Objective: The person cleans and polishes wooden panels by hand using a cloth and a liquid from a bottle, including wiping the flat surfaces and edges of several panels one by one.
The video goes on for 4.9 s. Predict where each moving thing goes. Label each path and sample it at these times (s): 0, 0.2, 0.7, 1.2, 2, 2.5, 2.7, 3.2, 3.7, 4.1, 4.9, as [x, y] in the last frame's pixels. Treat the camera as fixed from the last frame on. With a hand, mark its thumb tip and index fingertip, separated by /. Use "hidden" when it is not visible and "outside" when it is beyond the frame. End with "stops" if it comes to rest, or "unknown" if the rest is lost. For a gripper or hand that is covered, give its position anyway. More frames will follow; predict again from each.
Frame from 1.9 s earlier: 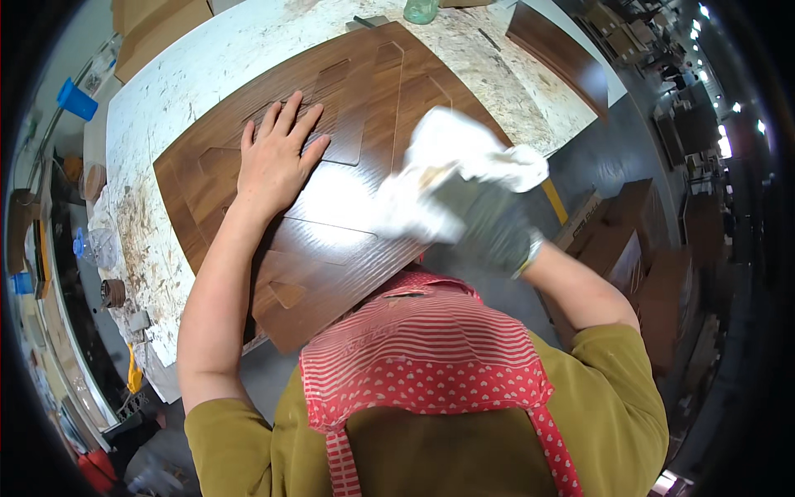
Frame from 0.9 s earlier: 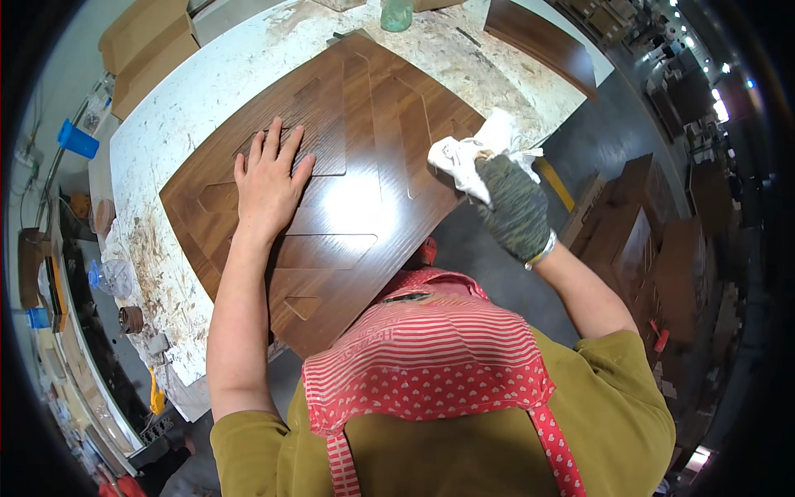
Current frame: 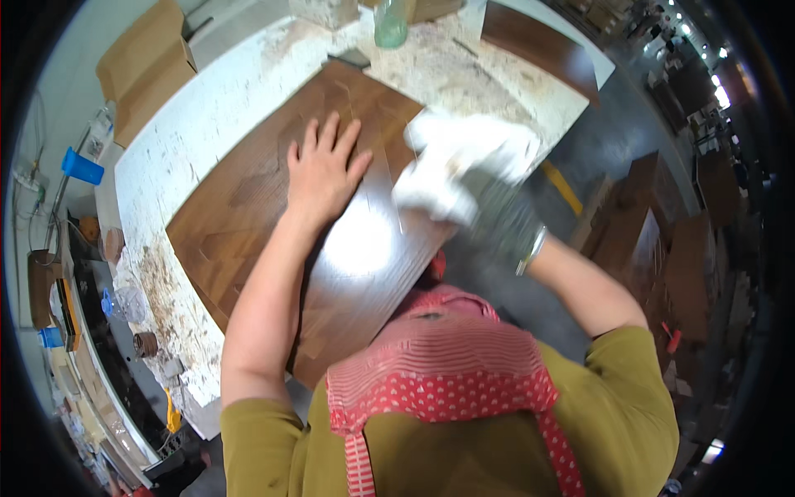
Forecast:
stained white cloth: [460, 159] [449, 176] [502, 158] [394, 153] [336, 57] [278, 66] [201, 147] [196, 197] [177, 212] [187, 245] [231, 256]
brown wooden panel with carved pattern: [320, 214] [322, 212] [325, 209] [318, 221] [330, 218] [330, 215] [327, 216] [331, 220] [310, 224] [317, 230] [317, 203]
right hand: [449, 210]/[446, 186] [445, 207]/[451, 180] [495, 171]/[503, 143] [418, 166]/[388, 155] [338, 71]/[330, 47] [281, 77]/[276, 60] [232, 142]/[215, 118] [211, 223]/[193, 196] [192, 224]/[180, 199] [225, 312]/[205, 294] [270, 322]/[249, 307]

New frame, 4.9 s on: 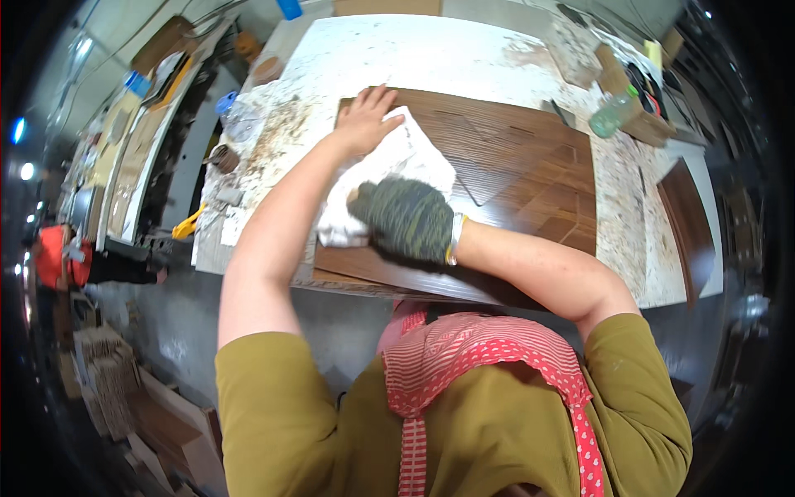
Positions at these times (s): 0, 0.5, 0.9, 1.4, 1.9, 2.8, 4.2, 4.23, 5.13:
stained white cloth: [391, 168] [421, 234] [632, 212] [624, 248] [647, 233] [641, 239] [624, 219] [624, 218] [636, 256]
green plastic bottle: [612, 114] [612, 114] [612, 114] [612, 114] [612, 114] [645, 156] [624, 147] [623, 147] [614, 117]
left hand: [401, 118]/[394, 92] [390, 117]/[386, 92] [454, 120]/[452, 89] [659, 203]/[646, 201] [676, 180]/[670, 193] [628, 154]/[636, 140] [615, 162]/[621, 162] [615, 162]/[622, 162] [581, 91]/[571, 70]
right hand: [371, 239]/[366, 214] [463, 220]/[450, 192] [663, 213]/[659, 204] [656, 245]/[651, 233] [638, 249]/[629, 235] [651, 256]/[639, 244] [642, 229]/[625, 213] [641, 229]/[626, 213] [651, 280]/[646, 266]

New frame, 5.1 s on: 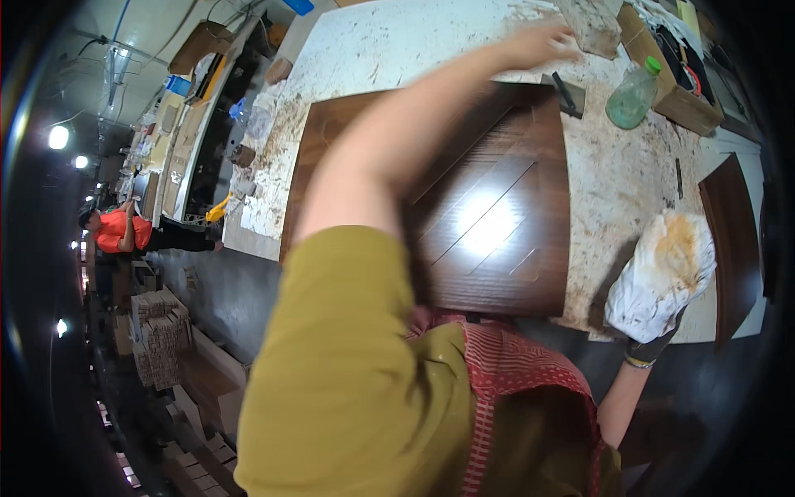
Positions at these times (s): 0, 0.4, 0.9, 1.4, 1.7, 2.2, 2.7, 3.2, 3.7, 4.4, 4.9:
stained white cloth: [661, 273] [565, 143] [429, 204] [439, 258] [383, 240] [521, 144] [562, 83] [523, 82] [367, 111] [536, 93] [546, 148]
brown wooden panel with carved pattern: [441, 193] [442, 189] [450, 196] [454, 195] [465, 198] [455, 196] [458, 199] [452, 207] [444, 198] [447, 205] [446, 194]
left hand: [578, 59]/[570, 35] [350, 96]/[354, 88] [355, 94]/[366, 91] [362, 94]/[365, 85] [408, 102]/[406, 79] [404, 101]/[402, 79] [403, 100]/[404, 82] [401, 101]/[404, 83] [378, 82]/[385, 78] [443, 96]/[429, 87] [438, 94]/[424, 91]
right hand: [672, 309]/[673, 288] [607, 166]/[596, 140] [436, 238]/[441, 203] [442, 295]/[454, 268] [395, 266]/[406, 238] [518, 173]/[534, 163] [557, 101]/[578, 92] [530, 84]/[544, 85] [364, 135]/[373, 114] [553, 118]/[553, 89] [570, 194]/[555, 163]

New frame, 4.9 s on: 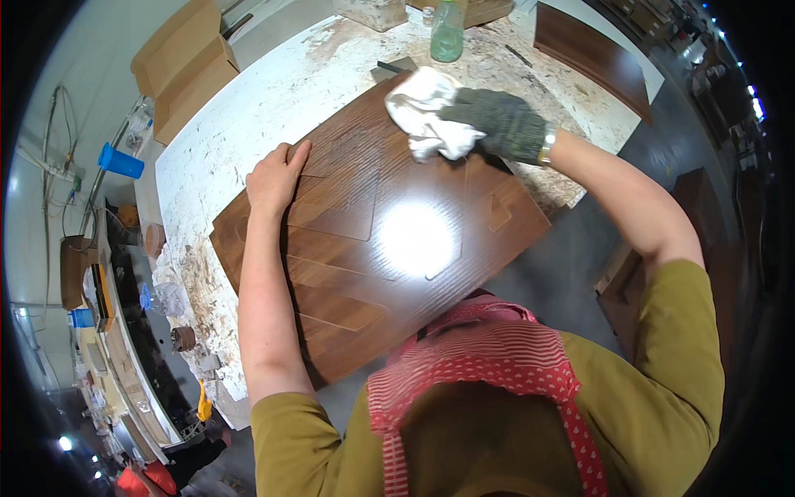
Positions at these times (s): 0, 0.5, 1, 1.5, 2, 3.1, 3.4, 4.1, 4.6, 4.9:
stained white cloth: [426, 112] [547, 154] [449, 149] [421, 113] [610, 262] [558, 265] [697, 200] [598, 197] [624, 103] [585, 106]
brown wooden panel with carved pattern: [373, 224] [375, 225] [382, 218] [386, 219] [384, 223] [541, 141] [643, 93] [551, 125] [535, 132] [531, 127]
left hand: [307, 145]/[291, 155] [305, 143]/[290, 151] [350, 116]/[328, 116] [345, 117]/[330, 117] [342, 115]/[324, 101] [370, 46]/[329, 13] outside [476, 90]/[456, 72] [556, 149]/[553, 121] [557, 151]/[555, 121]
right hand: [469, 127]/[441, 115] [557, 164]/[558, 151] [476, 174]/[457, 142] [452, 141]/[446, 116] [617, 269]/[608, 239] [573, 255]/[535, 213] [704, 190]/[688, 156] [603, 180]/[588, 172] [621, 109]/[616, 105] [584, 122]/[581, 109]

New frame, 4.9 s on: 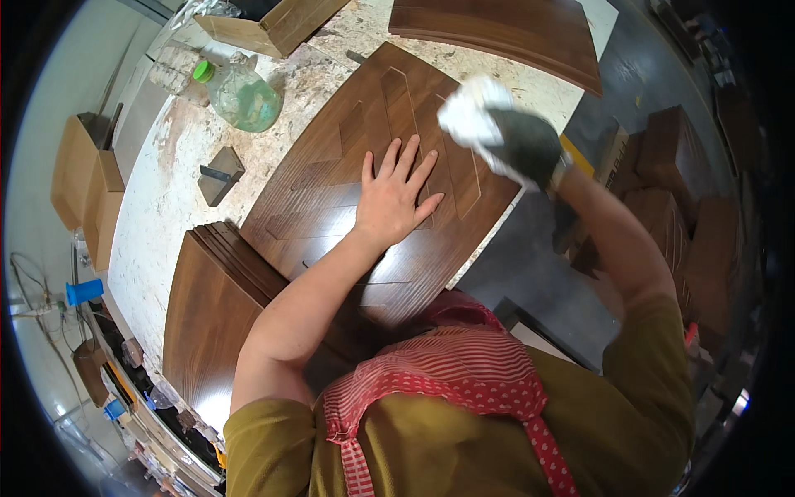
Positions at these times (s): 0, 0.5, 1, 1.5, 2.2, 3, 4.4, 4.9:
stained white cloth: [475, 114] [474, 76] [522, 78] [420, 117] [207, 214] [178, 368] [190, 366] [229, 430]
brown wooden panel with carved pattern: [383, 189] [389, 195] [387, 200] [249, 332] stops
plain brown wooden panel: [224, 321] [224, 321] [224, 321] [224, 321] [265, 333] [257, 347] [235, 388] [235, 354]
left hand: [437, 197]/[429, 152] [436, 195]/[429, 151] [437, 195]/[429, 152] [230, 277]/[221, 260] [185, 371]/[170, 365] [182, 368]/[184, 357] [279, 434]/[262, 419] [304, 429]/[277, 403]
right hand: [475, 144]/[468, 120] [496, 94]/[500, 80] [519, 91]/[518, 74] [435, 74]/[409, 70] [212, 231]/[191, 210] [192, 374]/[178, 368] [212, 380]/[197, 362] [224, 423]/[218, 428]

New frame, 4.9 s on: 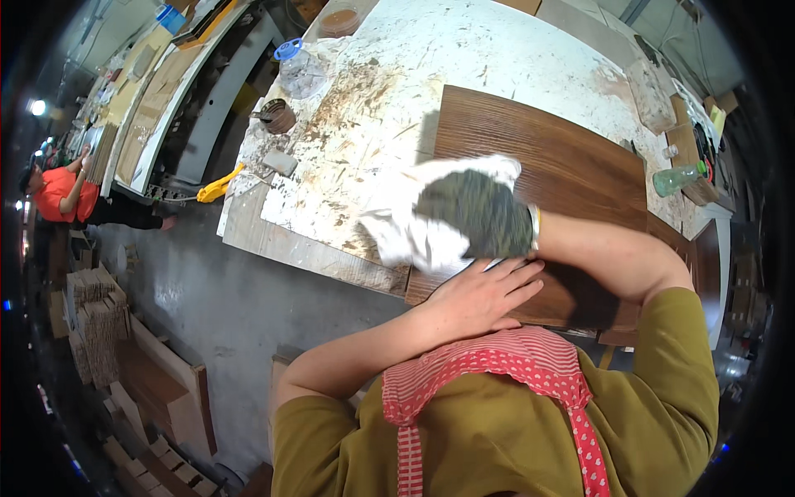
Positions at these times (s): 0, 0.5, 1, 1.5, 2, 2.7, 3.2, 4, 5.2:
stained white cloth: [416, 217] [575, 125] [564, 150] [566, 149] [565, 150] [562, 145] [559, 139] [406, 214] [695, 228]
plain brown wooden panel: [528, 205] [525, 215] [522, 218] [524, 214] [524, 215] [523, 216] [525, 219] [534, 216] [551, 222]
left hand: [512, 329]/[533, 284] [427, 201]/[411, 169] [431, 188]/[422, 169] [436, 191]/[421, 174] [435, 186]/[422, 171] [422, 235]/[410, 207] [417, 253]/[402, 224] [419, 279]/[400, 247] [490, 111]/[483, 86]
right hand: [430, 207]/[408, 196] [573, 147]/[571, 128] [568, 176]/[583, 146] [566, 178]/[584, 147] [567, 176]/[585, 147] [565, 171]/[580, 142] [567, 163]/[578, 132] [412, 232]/[409, 189] [655, 235]/[657, 213]

